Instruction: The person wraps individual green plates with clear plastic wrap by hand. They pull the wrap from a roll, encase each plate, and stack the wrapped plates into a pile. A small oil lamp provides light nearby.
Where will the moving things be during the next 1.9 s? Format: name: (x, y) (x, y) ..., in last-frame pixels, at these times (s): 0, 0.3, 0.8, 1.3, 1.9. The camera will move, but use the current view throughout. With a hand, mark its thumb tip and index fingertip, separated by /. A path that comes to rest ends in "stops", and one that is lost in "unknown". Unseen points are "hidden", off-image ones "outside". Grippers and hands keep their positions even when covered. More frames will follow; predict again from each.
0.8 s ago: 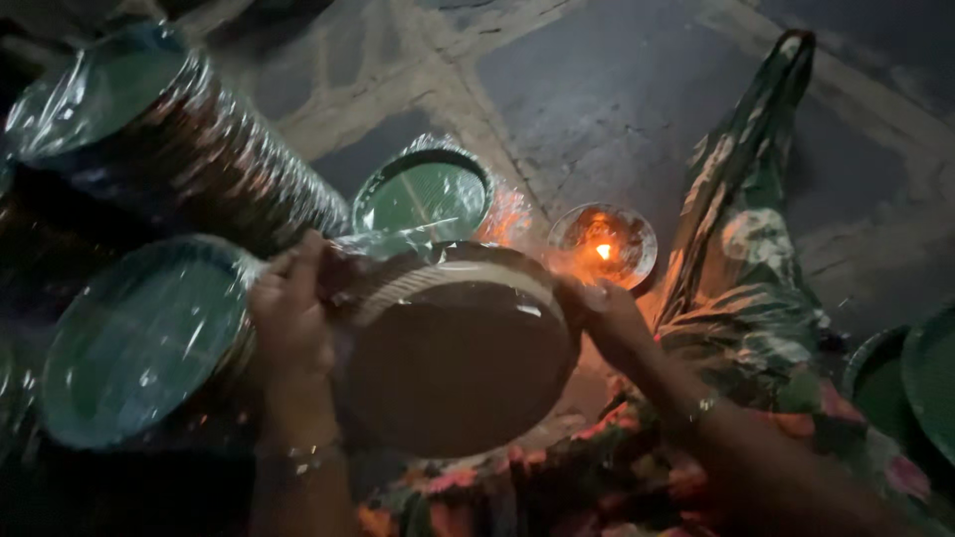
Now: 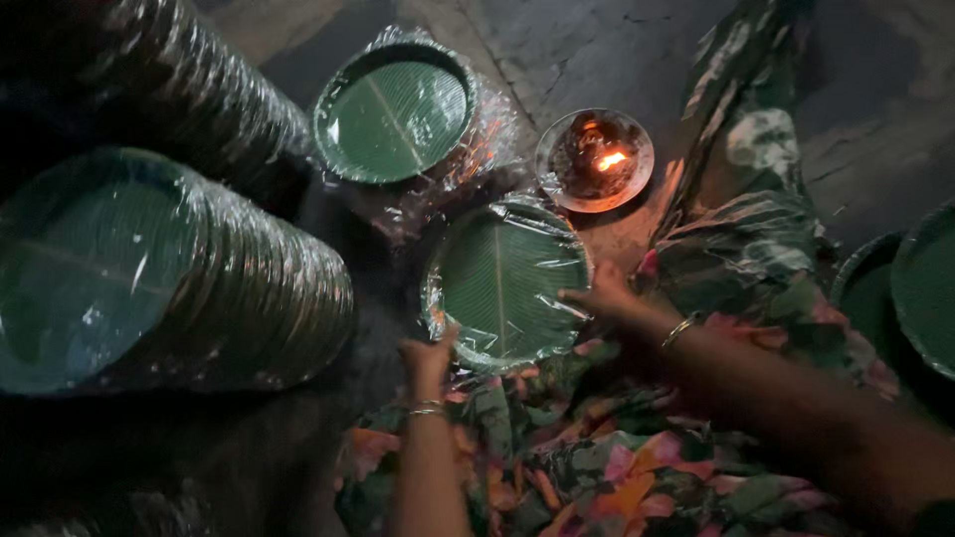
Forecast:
bundle of green plates with brown undersides in clear plastic wrap: (507, 286) (482, 283) (528, 394) (456, 293) (529, 265)
left hand: (458, 330)/(426, 345) (444, 347)/(446, 359) (369, 328)/(360, 319) (316, 271)/(316, 269) (465, 180)/(458, 187)
right hand: (564, 295)/(585, 265) (568, 301)/(564, 308) (614, 255)/(601, 244) (537, 221)/(530, 226) (590, 189)/(593, 183)

